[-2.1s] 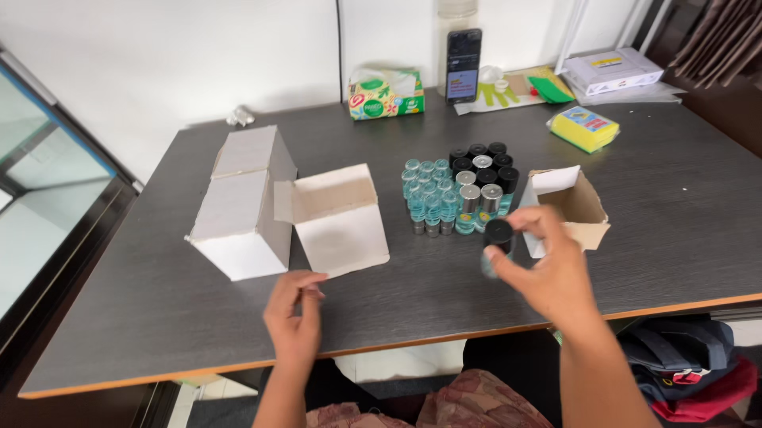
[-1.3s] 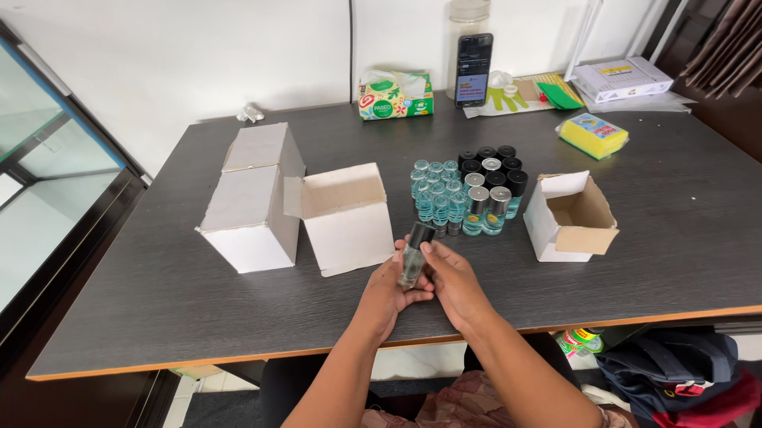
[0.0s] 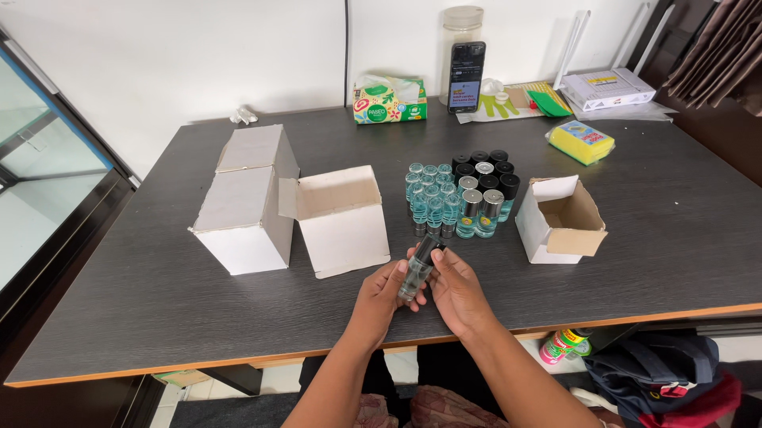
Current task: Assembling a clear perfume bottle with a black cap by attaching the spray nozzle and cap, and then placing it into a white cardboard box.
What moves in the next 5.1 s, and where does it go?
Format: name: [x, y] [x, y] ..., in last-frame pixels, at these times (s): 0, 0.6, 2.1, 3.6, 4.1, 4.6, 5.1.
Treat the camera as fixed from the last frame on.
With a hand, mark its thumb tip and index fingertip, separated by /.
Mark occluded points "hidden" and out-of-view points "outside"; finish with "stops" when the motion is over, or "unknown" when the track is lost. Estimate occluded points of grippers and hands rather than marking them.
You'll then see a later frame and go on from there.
black bottle cap: [429, 248] [439, 251] [456, 248] [452, 258] stops
left hand: [405, 263]/[426, 271] [430, 287]/[424, 263] [416, 274]/[419, 260] [423, 279]/[414, 278] [404, 274]/[424, 288] [420, 287]/[411, 269] [405, 276]/[417, 266]
right hand: [435, 251]/[413, 254] [431, 251]/[437, 253] [460, 250]/[465, 231] [426, 254]/[413, 251] [431, 261]/[413, 259] [427, 265]/[412, 253] [434, 261]/[411, 252]

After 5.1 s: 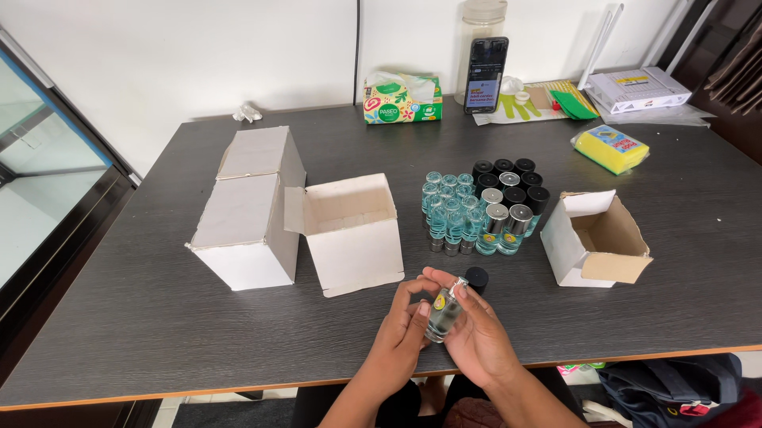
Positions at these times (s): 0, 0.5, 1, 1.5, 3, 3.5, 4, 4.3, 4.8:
clear glass perfume bottle: [444, 313] [436, 306] [435, 306] [441, 312] [442, 317] [450, 339] [456, 334] [445, 323] [449, 315]
left hand: [427, 304]/[439, 293] [428, 308]/[412, 275] [435, 320]/[420, 277] [429, 306]/[425, 279] [433, 317]/[416, 277] [439, 317]/[423, 273] [443, 317]/[434, 271] [439, 318]/[424, 276] [441, 322]/[427, 282]
right hand: [459, 286]/[431, 272] [454, 293]/[432, 270] [456, 287]/[432, 267] [458, 289]/[436, 276] [447, 303]/[428, 282] [463, 297]/[437, 289] [467, 296]/[440, 288] [454, 300]/[433, 280] [469, 289]/[442, 283]

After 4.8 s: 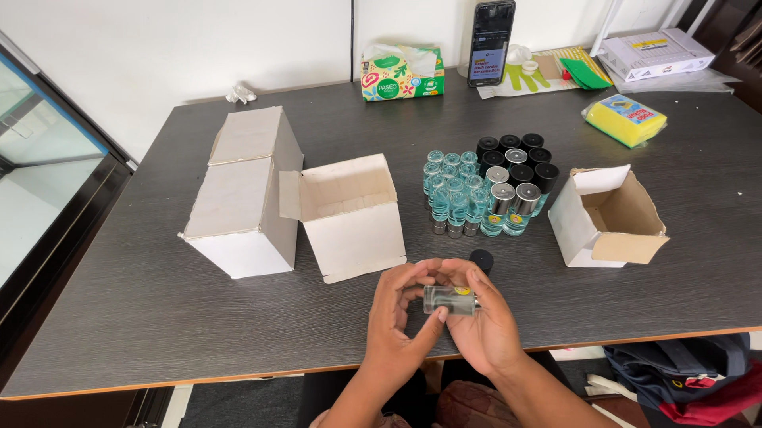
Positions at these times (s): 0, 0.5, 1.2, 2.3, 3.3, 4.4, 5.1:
left hand: [441, 308]/[426, 267] [437, 296]/[443, 271] [433, 312]/[450, 292] [453, 309]/[442, 273] [452, 307]/[453, 286] [445, 305]/[453, 286] [433, 301]/[435, 287]
right hand: [470, 272]/[443, 266] [471, 283]/[461, 269] [450, 290]/[436, 256] [468, 278]/[438, 266] [484, 277]/[463, 257] [471, 282]/[456, 269] [465, 279]/[430, 256]

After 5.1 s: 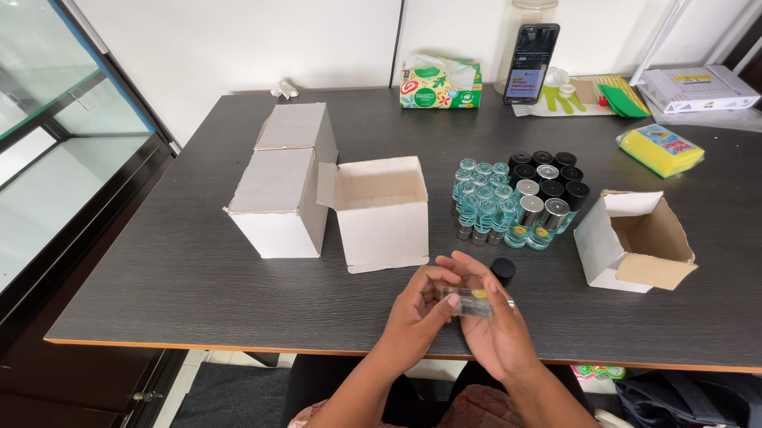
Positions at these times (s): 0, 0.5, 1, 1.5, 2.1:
left hand: [456, 297]/[458, 284] [452, 313]/[460, 274] [459, 301]/[461, 278] [455, 307]/[464, 281] [453, 297]/[464, 277]
right hand: [489, 279]/[455, 255] [479, 284]/[458, 256] [481, 281]/[457, 255] [462, 294]/[451, 263] [490, 278]/[458, 263]

